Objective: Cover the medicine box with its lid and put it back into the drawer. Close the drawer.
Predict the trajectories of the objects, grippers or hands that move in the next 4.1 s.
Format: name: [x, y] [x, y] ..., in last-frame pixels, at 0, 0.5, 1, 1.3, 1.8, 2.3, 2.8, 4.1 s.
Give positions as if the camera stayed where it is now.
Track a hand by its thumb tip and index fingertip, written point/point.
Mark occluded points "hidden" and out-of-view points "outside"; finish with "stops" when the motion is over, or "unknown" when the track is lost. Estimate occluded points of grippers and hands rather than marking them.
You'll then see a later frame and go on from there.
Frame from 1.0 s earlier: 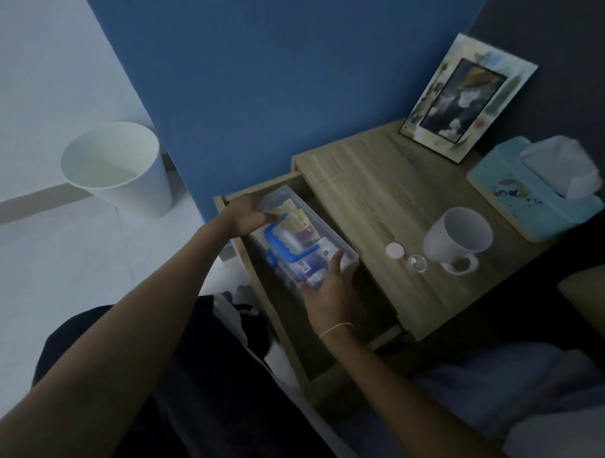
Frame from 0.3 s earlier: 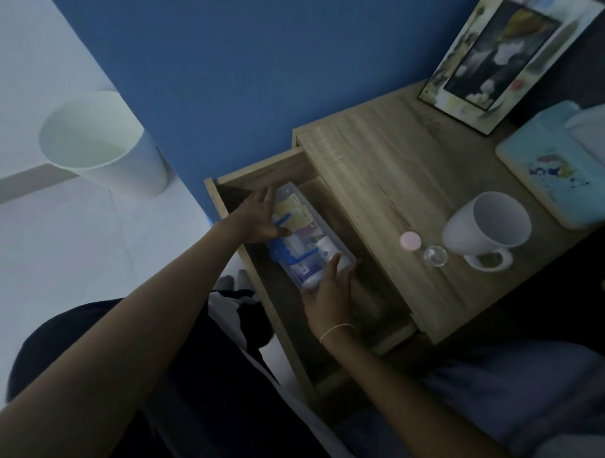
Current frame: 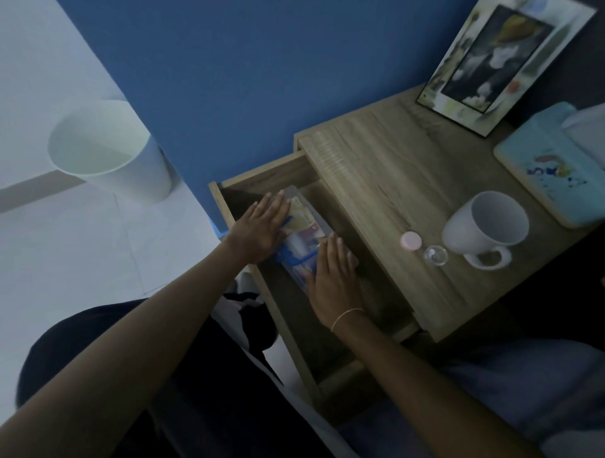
clear plastic medicine box with blue handle: [302, 241] [301, 248] [300, 254] [305, 253] [305, 253] [305, 253] [305, 253] hidden
wooden nightstand drawer: [314, 277] [314, 277] [314, 277] [314, 277] [317, 273] [335, 266] [351, 253] [354, 246]
left hand: [290, 229]/[288, 198] [286, 240]/[290, 208] [288, 235]/[291, 202] [278, 216]/[266, 181] [252, 223]/[229, 197] [280, 213]/[260, 185] [307, 200]/[288, 175] [317, 209]/[309, 168]
right hand: [307, 267]/[324, 236] [304, 279]/[326, 249] [304, 277]/[322, 246] [335, 207]/[348, 180] [345, 190]/[353, 169] stops

